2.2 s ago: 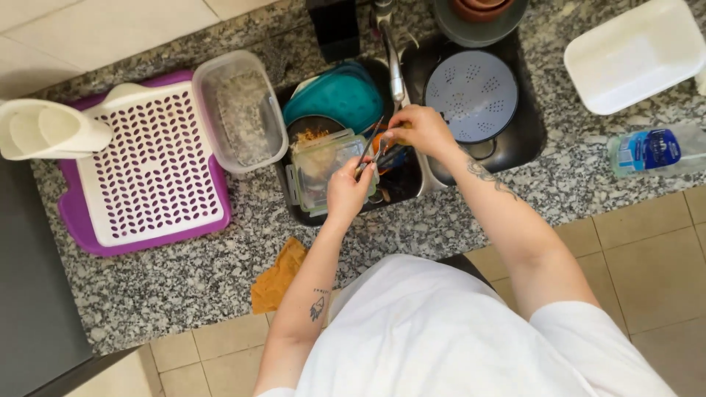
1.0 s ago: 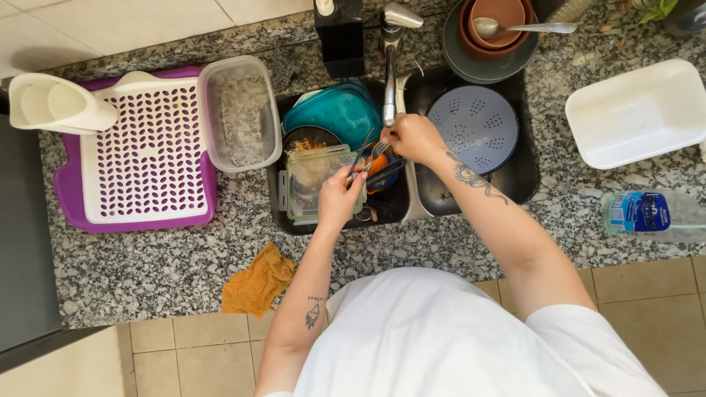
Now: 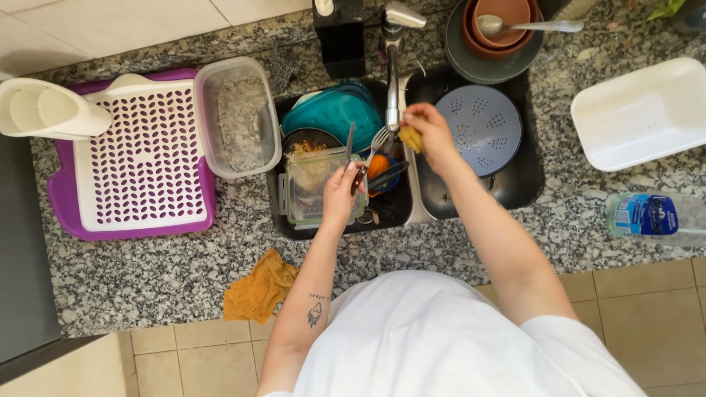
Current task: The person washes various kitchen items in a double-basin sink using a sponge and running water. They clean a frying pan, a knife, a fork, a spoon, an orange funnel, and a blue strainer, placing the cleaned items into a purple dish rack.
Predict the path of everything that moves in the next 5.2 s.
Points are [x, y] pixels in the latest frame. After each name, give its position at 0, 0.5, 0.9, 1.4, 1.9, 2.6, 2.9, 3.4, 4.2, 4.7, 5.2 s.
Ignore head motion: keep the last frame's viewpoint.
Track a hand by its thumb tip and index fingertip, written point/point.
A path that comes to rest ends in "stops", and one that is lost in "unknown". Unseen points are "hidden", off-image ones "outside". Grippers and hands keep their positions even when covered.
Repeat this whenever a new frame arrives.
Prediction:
yellow sponge: [410, 138] [387, 163] [378, 149] [396, 158] [383, 148] [387, 142] [392, 156] [388, 165] [390, 163] [390, 152] [414, 137]
knife and fork: [361, 157] [383, 159] [362, 165] [367, 157] [364, 157] [364, 157] [364, 154] [366, 157] [366, 155] [361, 145] [354, 132]
left hand: [354, 165]/[365, 164] [390, 177]/[385, 162] [376, 178]/[373, 167] [376, 169]/[374, 157] [380, 169]/[375, 156] [378, 173]/[376, 162] [375, 169]/[375, 159] [376, 171]/[375, 162] [375, 170]/[376, 163] [373, 155]/[375, 150] [401, 127]/[413, 119]
right hand: [405, 120]/[404, 113] [386, 131]/[386, 138] [378, 108]/[385, 117] [382, 162]/[389, 144] [391, 147]/[388, 142] [390, 145]/[387, 139] [394, 133]/[394, 128] [379, 143]/[381, 138] [381, 142]/[384, 137] [399, 151]/[400, 151] [391, 145]/[404, 149]

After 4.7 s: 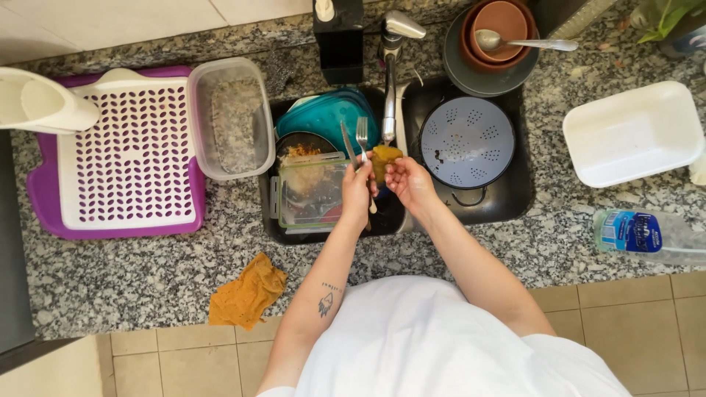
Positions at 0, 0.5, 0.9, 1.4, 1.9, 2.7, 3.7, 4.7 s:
yellow sponge: [385, 160] [409, 147] [431, 135] [342, 40] [340, 33] hidden [404, 176] hidden
knife and fork: [356, 152] [349, 139] [344, 128] outside [317, 5] [373, 122] [366, 146] [356, 159]
large steel spoon: [520, 42] [520, 42] [520, 42] [520, 42] [520, 42] [520, 42] [391, 166] [375, 164]
left hand: [368, 163]/[370, 158] [396, 136]/[409, 129] [367, 132]/[362, 136] [307, 29]/outside [313, 24]/[315, 9] [397, 142]/[398, 133] [391, 148]/[393, 150] [369, 170]/[372, 182]
right hand: [394, 160]/[395, 159] [387, 153]/[400, 159] [439, 130]/[441, 129] [346, 25]/[353, 23] [345, 20]/[355, 14] [393, 129]/[389, 129] [397, 169]/[399, 167] [367, 115]/[373, 142]

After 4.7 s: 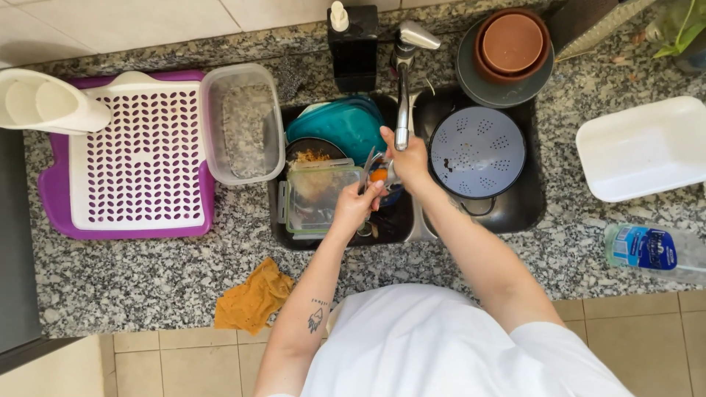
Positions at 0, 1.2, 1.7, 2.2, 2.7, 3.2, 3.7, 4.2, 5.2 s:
yellow sponge: hidden hidden [380, 163] [389, 153] [392, 157] [374, 173] [424, 177] [426, 203] [434, 221]
knife and fork: [367, 171] [367, 171] [359, 171] [369, 182] [367, 188] [369, 192] [380, 130] [387, 149] [363, 155]
large steel spoon: [386, 176] [386, 171] [375, 159] [387, 177] [384, 175] [375, 153] [408, 161] [416, 177] [381, 157]
left hand: [380, 183]/[384, 195] [381, 178]/[386, 191] [371, 178]/[369, 178] [383, 188]/[387, 187] [380, 196]/[386, 195] [382, 194]/[388, 205] [404, 146]/[400, 139] [408, 158]/[398, 146] [373, 159]/[372, 156]
right hand: [380, 128]/[385, 154] [391, 134]/[387, 144] [387, 153]/[385, 148] [398, 139]/[394, 139] [402, 135]/[397, 138] [376, 153]/[370, 162] [414, 170]/[412, 185] [419, 183]/[423, 206] [381, 153]/[380, 154]

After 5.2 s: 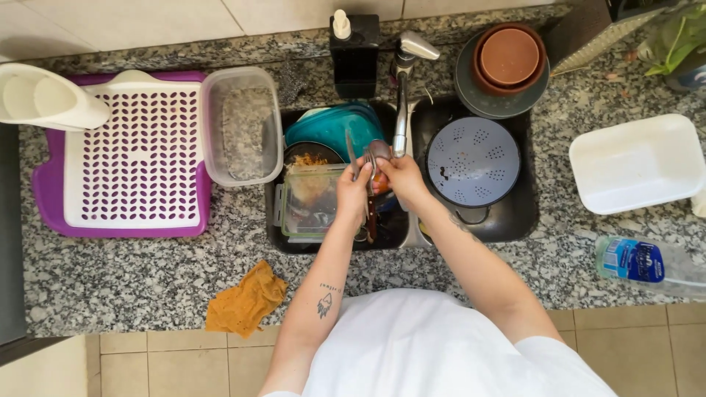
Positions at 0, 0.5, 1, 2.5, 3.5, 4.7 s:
yellow sponge: [425, 227] [425, 227] [425, 227] [425, 227] [425, 227] [456, 201]
knife and fork: [360, 161] [383, 169] [388, 172] [69, 81] hidden [52, 121]
large steel spoon: [377, 163] [394, 173] [391, 174] outside hidden hidden
left hand: [370, 165]/[368, 162] [392, 174]/[395, 172] [419, 178]/[420, 168] [114, 89]/[109, 83] [43, 131]/[26, 133] [397, 180]/[389, 162]
right hand: [377, 159]/[376, 160] [384, 168]/[393, 172] [391, 167]/[387, 156] [352, 216]/[353, 218] [444, 210]/[443, 206] [457, 186]/[451, 181]

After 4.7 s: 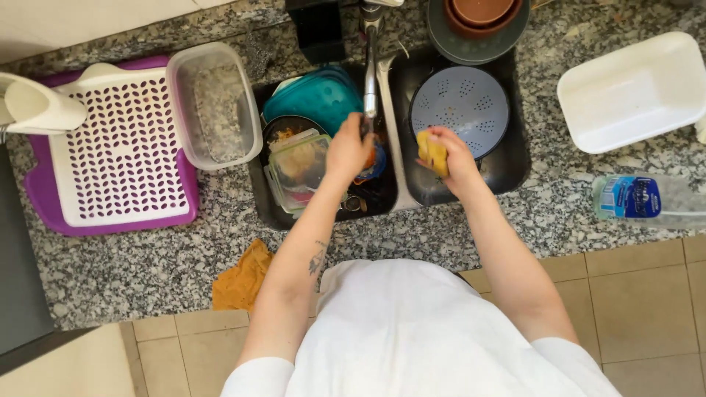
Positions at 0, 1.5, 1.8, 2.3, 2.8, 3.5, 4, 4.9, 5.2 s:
yellow sponge: [432, 152] hidden [410, 149] [378, 134] [347, 119] [393, 140] [363, 129] [370, 124] [368, 123]
clear lid with green trim: [300, 171] [275, 187] [272, 177] [291, 176] stops
orange and blue juicer: [371, 160] [361, 154] [377, 136] [455, 125] [440, 124] stops
spoon with brown handle: hidden hidden hidden hidden hidden [370, 142] [361, 148] stops
left hand: [372, 138]/[362, 120] [300, 172]/[299, 177] [320, 184]/[326, 187] [369, 186]/[361, 184] [373, 172]/[375, 179] [371, 163]/[375, 165] [361, 159]/[361, 163] [357, 161]/[358, 156] [355, 165]/[360, 163]
right hand: [432, 137]/[427, 132] [368, 176]/[366, 176] [391, 153]/[393, 144] [467, 145]/[467, 128] [323, 104]/[333, 98] [389, 120]/[387, 119] [369, 104]/[359, 113] [388, 93]/[367, 113] [360, 89]/[363, 108]

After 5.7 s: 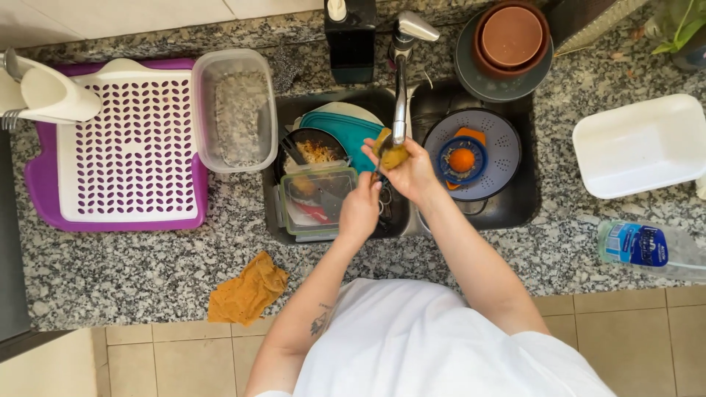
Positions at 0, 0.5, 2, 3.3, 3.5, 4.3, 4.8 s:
yellow sponge: [389, 151] [383, 149] [406, 175] [387, 157] [380, 137] [347, 40] [365, 30]
spoon with brown handle: [377, 171] [385, 172] [394, 189] [385, 162] [370, 161] [336, 4] [322, 6]
left hand: [377, 184]/[376, 179] [385, 181]/[390, 199] [392, 182]/[391, 206] [386, 162]/[385, 188] [370, 170]/[365, 193] [309, 24]/outside [316, 27]/outside
right hand: [399, 136]/[382, 136] [376, 131]/[378, 140] [392, 175]/[401, 169] [387, 134]/[380, 137] [362, 124]/[368, 149] [356, 26]/[364, 25] [372, 19]/[386, 4]

